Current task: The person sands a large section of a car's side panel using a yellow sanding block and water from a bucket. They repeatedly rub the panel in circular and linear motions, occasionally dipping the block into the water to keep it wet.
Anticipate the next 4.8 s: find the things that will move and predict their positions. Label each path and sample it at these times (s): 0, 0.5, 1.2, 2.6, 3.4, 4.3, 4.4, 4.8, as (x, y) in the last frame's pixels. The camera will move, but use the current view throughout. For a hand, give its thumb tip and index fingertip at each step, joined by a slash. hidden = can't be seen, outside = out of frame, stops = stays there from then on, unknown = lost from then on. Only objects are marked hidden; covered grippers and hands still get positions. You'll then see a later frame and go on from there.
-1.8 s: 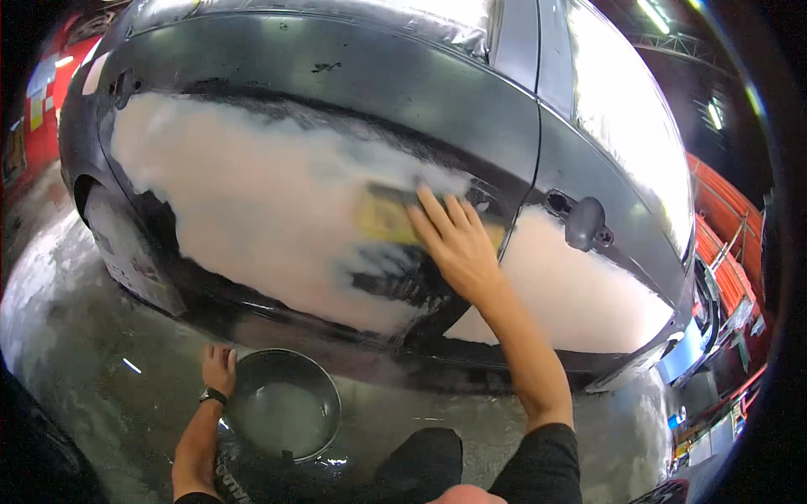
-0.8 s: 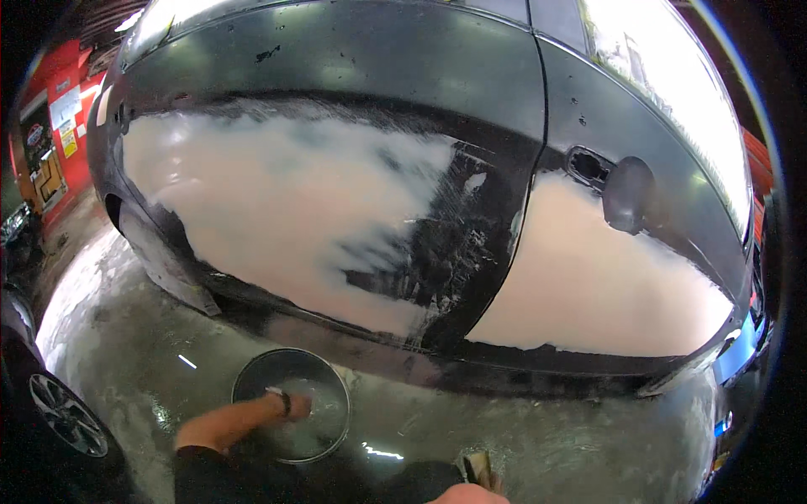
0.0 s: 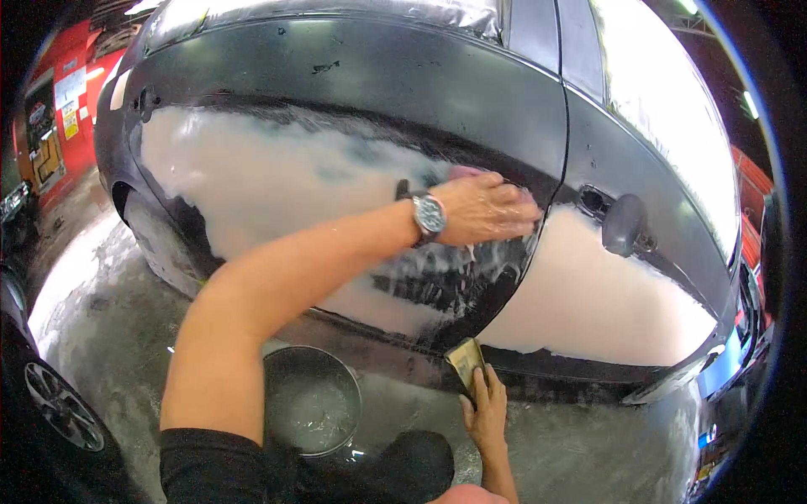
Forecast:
yellow sanding block: (472, 374) (461, 251) (467, 225) (503, 214) (476, 187) (504, 235) (485, 193) (441, 180)
pink sponge: (485, 189) (235, 194) hidden hidden hidden hidden hidden hidden
left hand: (490, 224)/(522, 221) (238, 206)/(235, 188) (269, 352)/(267, 347) stops
right hand: (464, 399)/(479, 370) (459, 277)/(462, 243) (459, 234)/(453, 204) (512, 240)/(504, 207) (483, 216)/(471, 178) (504, 243)/(495, 210) (495, 220)/(484, 185) (450, 197)/(431, 165)

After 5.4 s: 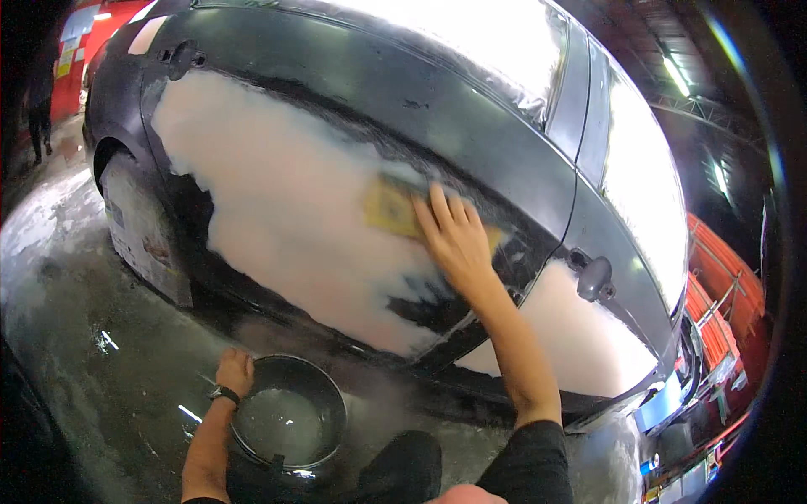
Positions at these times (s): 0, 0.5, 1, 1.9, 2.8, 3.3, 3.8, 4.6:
yellow sanding block: (430, 217) (403, 203) (345, 182) (303, 127) (306, 115) (311, 169) (285, 172) (340, 249)
left hand: (249, 360)/(246, 358) (257, 359)/(253, 357) (263, 359)/(256, 357) (264, 359)/(260, 357) (265, 362)/(259, 357) (260, 362)/(254, 358) (260, 360)/(256, 357) (265, 358)/(262, 357)
right hand: (428, 222)/(422, 194) (395, 204)/(385, 176) (341, 183)/(328, 158) (298, 131)/(292, 107) (295, 121)/(293, 97) (309, 182)/(301, 155) (277, 185)/(269, 160) (331, 251)/(318, 228)

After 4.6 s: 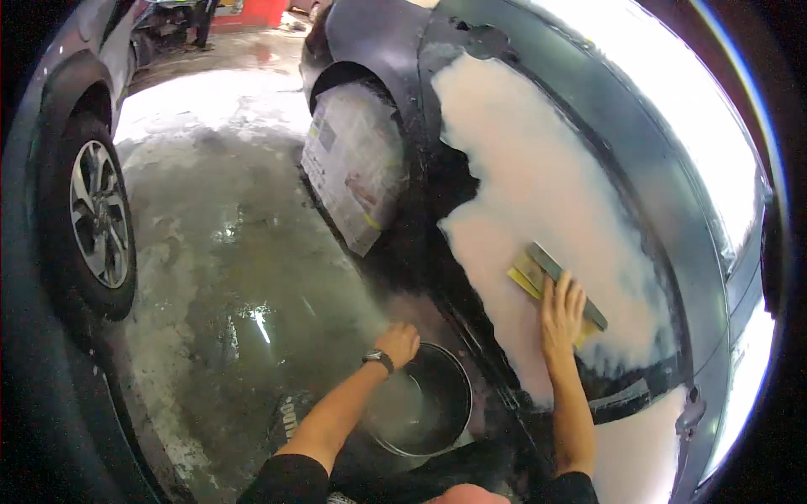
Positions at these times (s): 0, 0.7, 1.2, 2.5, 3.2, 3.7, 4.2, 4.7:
yellow sanding block: (557, 292) (574, 301) (603, 306) (568, 256) (574, 149) (503, 357) (446, 369) (447, 367)
left hand: (414, 339)/(409, 336) (402, 330)/(397, 327) (401, 332)/(396, 327) (409, 336)/(403, 332) (411, 336)/(403, 332) (408, 338)/(408, 326) (380, 381)/(384, 371) (360, 379)/(353, 375)
right hand: (548, 289)/(550, 266) (564, 310)/(569, 285) (592, 315)/(598, 288) (560, 243)/(562, 218) (562, 148)/(564, 130) (495, 357)/(503, 335) (436, 367)/(454, 353) (434, 367)/(453, 353)

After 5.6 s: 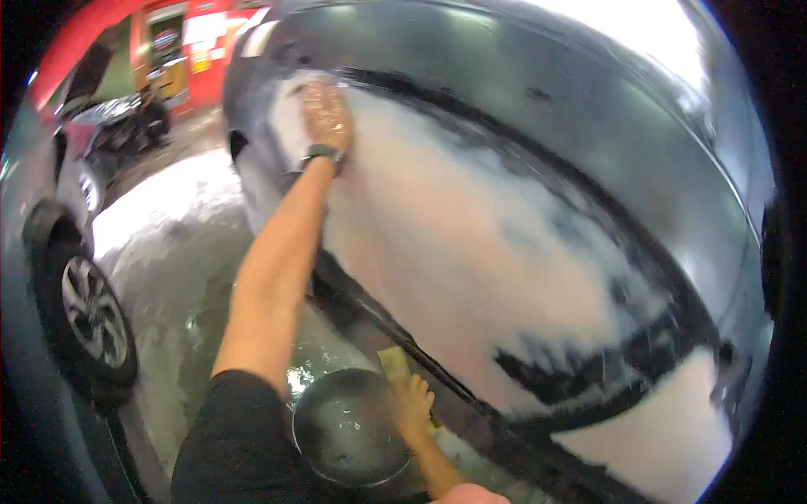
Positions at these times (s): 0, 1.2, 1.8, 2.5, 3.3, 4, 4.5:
yellow sanding block: (406, 388) (402, 381) (412, 372) (394, 395) (354, 425) (296, 367) (301, 332)
pink sponge: (315, 91) (322, 173) (558, 360) (314, 329) hidden hidden hidden
black water bucket: (352, 427) (352, 427) (352, 427) (352, 427) (369, 424) (289, 344) (289, 344)
left hand: (336, 93)/(326, 73) (343, 177)/(326, 153) (524, 377)/(545, 368) (324, 314)/(326, 318) (345, 398)/(352, 382) (264, 317)/(264, 316) (263, 312)/(258, 306)
right hand: (386, 393)/(403, 375) (387, 385)/(402, 367) (391, 381)/(407, 365) (377, 402)/(388, 386) (338, 416)/(362, 400) (291, 365)/(296, 356) (292, 372)/(298, 362)

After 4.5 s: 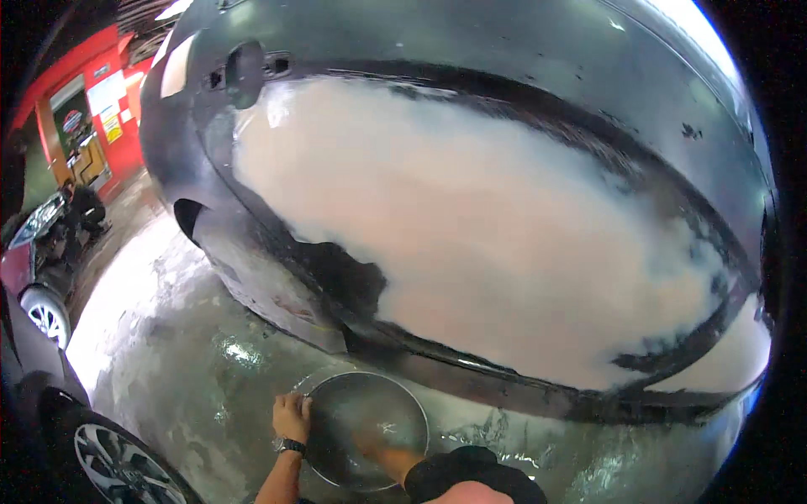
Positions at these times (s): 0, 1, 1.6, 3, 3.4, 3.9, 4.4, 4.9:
yellow sanding block: (363, 405) (387, 229) (342, 160) (334, 146) (329, 109) (356, 141) (383, 203) (383, 239)
left hand: (308, 402)/(299, 397) (330, 393)/(325, 390) stops
right hand: (364, 441)/(363, 427) (398, 259)/(360, 226) (361, 185)/(321, 149) (345, 158)/(304, 130) (337, 125)/(306, 97) (369, 145)/(320, 119) (386, 204)/(343, 176) (383, 241)/(356, 213)

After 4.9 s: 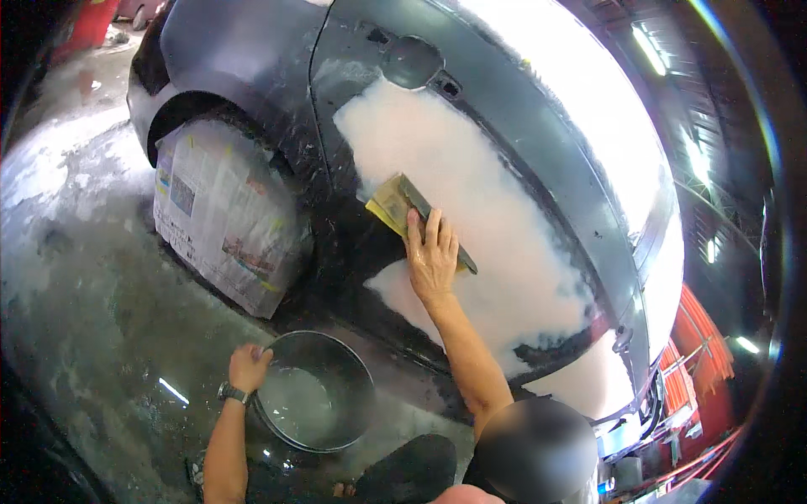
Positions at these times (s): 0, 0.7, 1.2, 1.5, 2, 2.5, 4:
yellow sanding block: (420, 227) (447, 128) (450, 133) (468, 154) (455, 129) (460, 137) (477, 159)
right hand: (412, 228)/(415, 202) (442, 145)/(438, 112) (449, 151)/(445, 122) (464, 171)/(460, 142) (449, 144)/(445, 116) (453, 155)/(453, 121) (463, 177)/(471, 144)

